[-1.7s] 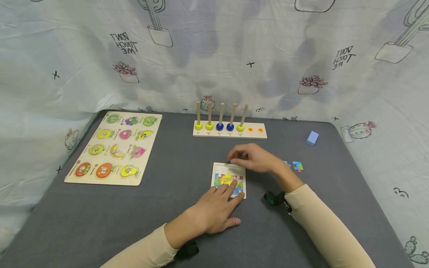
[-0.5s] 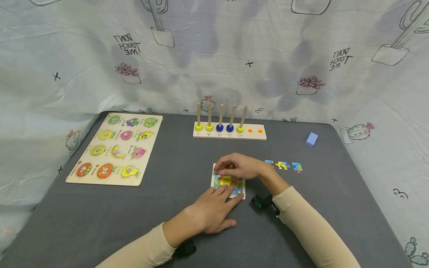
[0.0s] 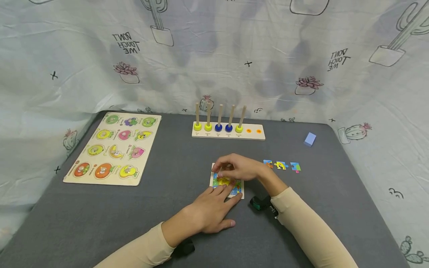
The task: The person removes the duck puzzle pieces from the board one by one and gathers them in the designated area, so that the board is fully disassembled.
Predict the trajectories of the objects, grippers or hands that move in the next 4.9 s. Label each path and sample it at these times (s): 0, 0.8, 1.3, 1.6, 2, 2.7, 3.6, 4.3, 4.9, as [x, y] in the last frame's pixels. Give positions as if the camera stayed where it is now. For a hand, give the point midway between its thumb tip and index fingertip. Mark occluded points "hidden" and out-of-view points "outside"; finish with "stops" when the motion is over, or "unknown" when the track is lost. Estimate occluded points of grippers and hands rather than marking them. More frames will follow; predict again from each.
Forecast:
blue, orange and yellow jigsaw edge piece: [218, 179] [218, 178] [223, 174] [229, 170] [239, 169] [249, 169] [267, 177] stops
right hand: [214, 175] [211, 174] [218, 169] [226, 165] [235, 164] [246, 164] [264, 172] [267, 173] [268, 171]

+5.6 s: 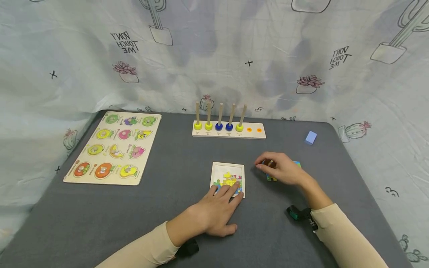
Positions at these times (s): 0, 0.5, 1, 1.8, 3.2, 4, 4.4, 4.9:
yellow jigsaw center piece: [227, 177] [227, 177] [227, 177] [227, 178] [228, 177] [238, 171] [247, 171] [259, 174]
right hand: [255, 168] [239, 166] [229, 169] [225, 173] [225, 171] [235, 163] [244, 162] [256, 167]

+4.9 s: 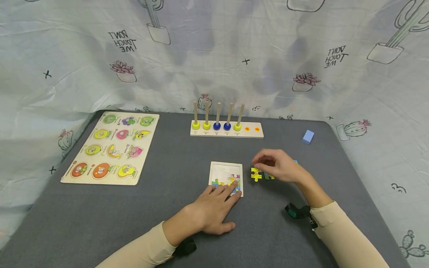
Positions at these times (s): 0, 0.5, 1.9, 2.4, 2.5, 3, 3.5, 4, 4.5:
yellow jigsaw center piece: [256, 174] [272, 177] [285, 178] stops
right hand: [254, 166] [270, 170] [282, 170] [281, 170] [280, 169] [269, 170] [254, 169] [240, 169] [229, 175]

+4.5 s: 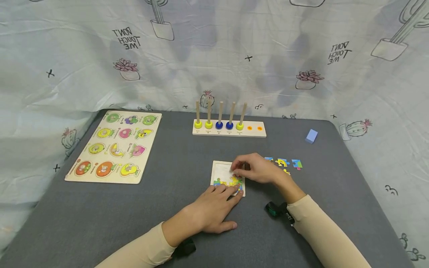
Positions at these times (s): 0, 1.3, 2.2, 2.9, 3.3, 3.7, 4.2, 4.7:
pink, yellow and green jigsaw edge piece: [237, 179] [236, 177] [237, 176] [254, 165] [268, 165] [279, 168] [291, 171] [301, 175]
right hand: [231, 173] [229, 175] [232, 176] [251, 162] [265, 162] [277, 165] [291, 170] [297, 173]

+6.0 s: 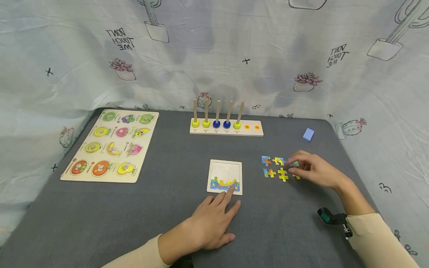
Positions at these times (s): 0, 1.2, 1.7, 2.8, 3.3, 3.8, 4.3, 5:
blue and green jigsaw corner piece: [214, 184] [214, 184] [214, 184] [214, 184] [215, 181] [216, 181] [222, 175] [238, 170]
left hand: [238, 223] [241, 213] [241, 212] [240, 212] [240, 211] [240, 211] [239, 212] [236, 212]
right hand: [288, 170] [223, 168] [214, 175] [212, 176] [212, 180] [212, 176] [219, 168] [234, 162]

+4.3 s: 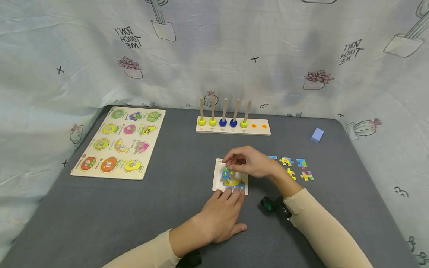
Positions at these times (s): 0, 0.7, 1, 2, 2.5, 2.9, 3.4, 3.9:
blue and green jigsaw corner piece: [227, 174] [244, 170] [250, 173] [276, 190] stops
right hand: [224, 167] [239, 162] [247, 164] [272, 180] [275, 185] [274, 182] [265, 179] [252, 175]

